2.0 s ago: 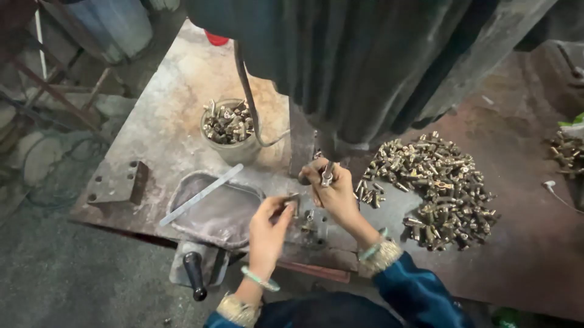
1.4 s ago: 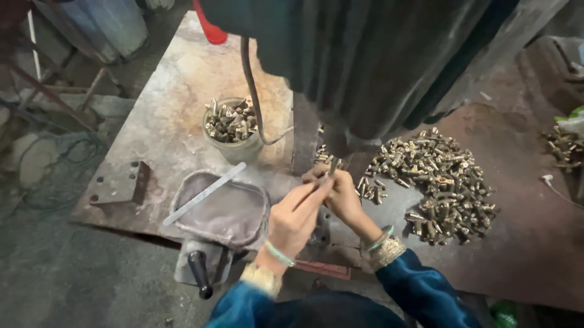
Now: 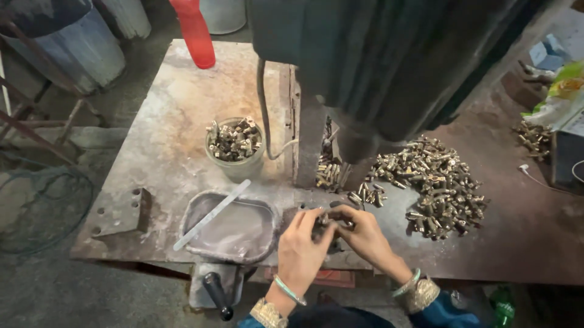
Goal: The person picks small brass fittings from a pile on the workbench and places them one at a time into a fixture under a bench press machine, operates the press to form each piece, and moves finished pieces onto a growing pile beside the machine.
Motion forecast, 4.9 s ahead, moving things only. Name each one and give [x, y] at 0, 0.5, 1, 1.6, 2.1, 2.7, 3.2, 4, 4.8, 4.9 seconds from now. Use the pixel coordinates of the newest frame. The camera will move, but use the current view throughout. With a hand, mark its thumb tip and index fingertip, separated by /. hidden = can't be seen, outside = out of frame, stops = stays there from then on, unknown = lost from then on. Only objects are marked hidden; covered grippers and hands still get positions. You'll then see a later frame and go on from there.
dark metal holding tool: [341, 210] [325, 188] [318, 182] [335, 181] [335, 183] [327, 180] [344, 180] [328, 185] stops
small brass fitting: [324, 220] [340, 188] [331, 182] [343, 180] [345, 182] [338, 182] [359, 183] [342, 189] stops
small brass fitting: hidden hidden hidden [381, 247] hidden hidden hidden [307, 261] [311, 218] [305, 221]
left hand: [334, 225]/[321, 210] [328, 210]/[315, 189] [393, 249]/[398, 238] [372, 246]/[377, 242] [337, 238]/[330, 214] [395, 245]/[400, 242] [265, 247]/[268, 242] [312, 264]/[309, 256] [309, 222]/[304, 211] [305, 229]/[301, 216]
right hand: [334, 227]/[328, 214] [324, 184]/[318, 186] [311, 183]/[306, 186] [325, 194]/[325, 195] [325, 193]/[327, 196] [316, 188]/[315, 191] [341, 174]/[336, 176] [326, 178]/[322, 183] stops

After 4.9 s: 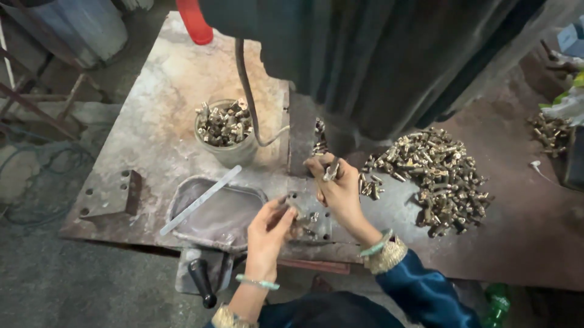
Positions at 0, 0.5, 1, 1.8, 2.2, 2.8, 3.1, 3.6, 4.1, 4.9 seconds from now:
dark metal holding tool: [316, 169] [318, 174] [324, 204] [318, 185] [315, 176] [308, 170] [313, 165] [318, 171] stops
small brass fitting: [330, 172] [325, 171] [279, 181] hidden hidden hidden hidden hidden hidden hidden
small brass fitting: [292, 204] [298, 210] [305, 216] [321, 186] [331, 168] [324, 169] [327, 166] [329, 168] [333, 168] [333, 173]
left hand: [291, 213]/[289, 199] [311, 196]/[315, 180] [269, 186]/[262, 173] [322, 207]/[312, 184] [326, 235]/[329, 218] [375, 196]/[380, 192] [373, 201]/[376, 197] [349, 227]/[351, 216] [330, 218]/[335, 205] [245, 238]/[248, 233]
right hand: [312, 163]/[309, 170] [313, 178]/[312, 171] [315, 229]/[303, 201] [311, 195]/[309, 187] [310, 168]/[309, 178] [306, 165]/[300, 167] [310, 159]/[308, 168] [307, 181]/[307, 189] [309, 178]/[311, 186] [317, 162]/[313, 172]

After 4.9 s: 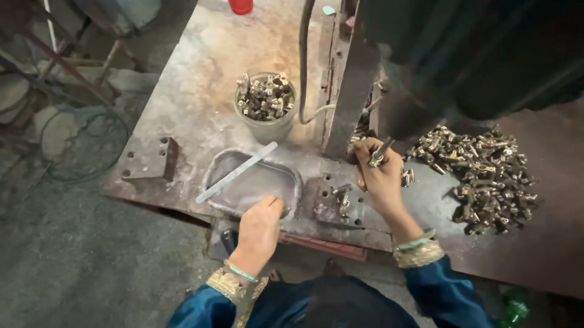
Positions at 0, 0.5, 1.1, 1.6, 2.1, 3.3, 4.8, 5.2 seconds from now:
dark metal holding tool: [360, 153] [357, 157] [355, 159] [354, 162] hidden [364, 196] [349, 158] [354, 152]
small brass fitting: [376, 158] [374, 160] [373, 158] [371, 163] [380, 152] [286, 133] hidden hidden
small brass fitting: hidden [331, 223] [344, 193] [331, 189] hidden hidden [366, 155] [367, 152]
left hand: [276, 215]/[278, 210] [326, 231]/[324, 223] [341, 198]/[339, 187] [333, 202]/[327, 187] [368, 178]/[373, 164] [286, 142]/[285, 121] [429, 160]/[432, 156] [382, 221]/[380, 226]
right hand: [359, 145]/[353, 155] [359, 148]/[355, 155] [357, 146]/[351, 157] [351, 153]/[348, 163] [353, 159]/[352, 160] [361, 218]/[343, 193] [347, 151]/[339, 155] [347, 163]/[344, 169]

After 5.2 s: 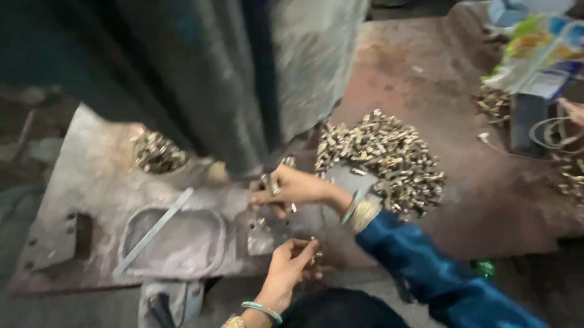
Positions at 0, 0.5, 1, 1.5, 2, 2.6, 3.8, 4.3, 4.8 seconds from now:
dark metal holding tool: [260, 187] [264, 186] [262, 190] [271, 181] [270, 184] [269, 189] hidden [289, 219] [292, 217]
small brass fitting: [272, 184] [276, 182] [276, 186] [287, 181] [287, 185] [285, 188] [277, 195] [221, 202] hidden
small brass fitting: [315, 251] [274, 236] [265, 242] [258, 249] [251, 255] [272, 246] hidden hidden [270, 218]
left hand: [312, 241]/[314, 245] [281, 253]/[290, 231] [310, 211]/[307, 200] [206, 260]/[209, 254] [248, 264]/[247, 257] [274, 253]/[263, 250] [258, 229]/[260, 211] [212, 213]/[208, 201] [268, 226]/[259, 214]
right hand: [254, 200]/[256, 205] [255, 199]/[262, 205] [252, 197]/[259, 207] [268, 172]/[265, 182] [270, 177]/[268, 181] [268, 184]/[267, 192] [271, 203]/[266, 202] [286, 240]/[268, 223] [282, 229]/[283, 212]

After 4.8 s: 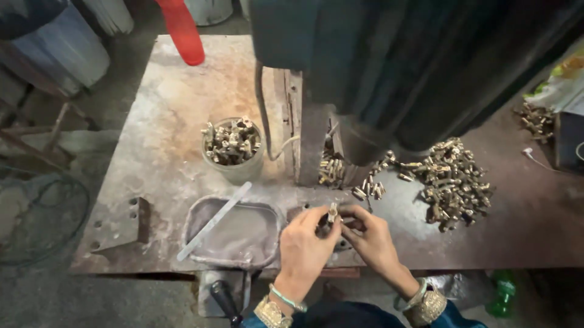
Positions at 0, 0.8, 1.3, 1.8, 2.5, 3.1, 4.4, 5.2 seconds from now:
dark metal holding tool: [349, 216] [324, 183] [332, 179] [339, 181] [341, 181] [341, 184] [337, 188] [347, 199]
small brass fitting: [333, 214] [338, 183] [345, 177] [351, 178] [356, 183] [358, 186] [352, 188] [357, 200]
small brass fitting: hidden hidden [392, 186] [377, 213] [350, 259] [274, 251] [319, 216] [330, 225]
left hand: [338, 220]/[328, 208] [386, 214]/[391, 196] [397, 193]/[389, 172] [335, 223]/[337, 210] [349, 269]/[352, 255] [275, 251]/[273, 244] [322, 227]/[315, 213] [329, 219]/[330, 209]
right hand: [340, 227]/[340, 211] [323, 179]/[313, 181] [331, 178]/[324, 179] [332, 195]/[339, 203] [338, 175]/[335, 183] [343, 179]/[337, 182] [336, 183]/[330, 185] [342, 202]/[338, 193]

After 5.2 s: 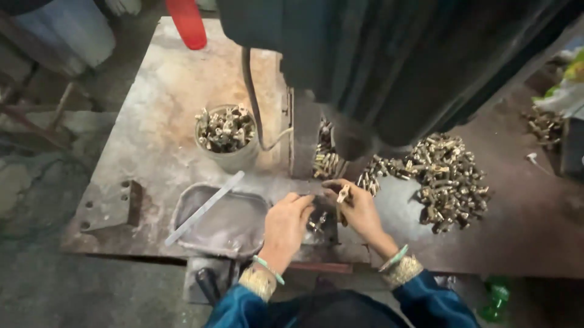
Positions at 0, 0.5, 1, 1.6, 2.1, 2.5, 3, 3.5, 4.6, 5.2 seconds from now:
dark metal holding tool: [333, 192] [330, 215] [340, 198] [317, 179] [321, 178] [328, 179] [334, 177] [331, 171] [327, 176] [322, 188]
small brass fitting: [343, 193] [213, 135] hidden hidden hidden hidden hidden hidden hidden hidden
small brass fitting: [316, 223] [316, 223] [332, 201] [333, 175] [336, 173] [341, 174] [348, 175] [347, 174] [342, 178] [340, 186]
small brass fitting: hidden hidden hidden hidden [393, 181] [380, 219] [328, 214] hidden [311, 238] hidden
left hand: [312, 211]/[314, 201] [222, 151]/[221, 136] [333, 209]/[325, 197] [360, 251]/[364, 228] [401, 199]/[403, 192] [362, 214]/[371, 208] [334, 234]/[331, 221] [367, 256]/[370, 246] [305, 249]/[303, 240] [320, 219]/[320, 211]
right hand: [327, 195]/[325, 186] [336, 236]/[315, 218] [323, 219]/[325, 190] [314, 170]/[310, 178] [316, 172]/[307, 175] [317, 188]/[323, 196] [325, 187]/[329, 195] [327, 166]/[325, 170] [326, 169]/[324, 178] [319, 178]/[319, 189]

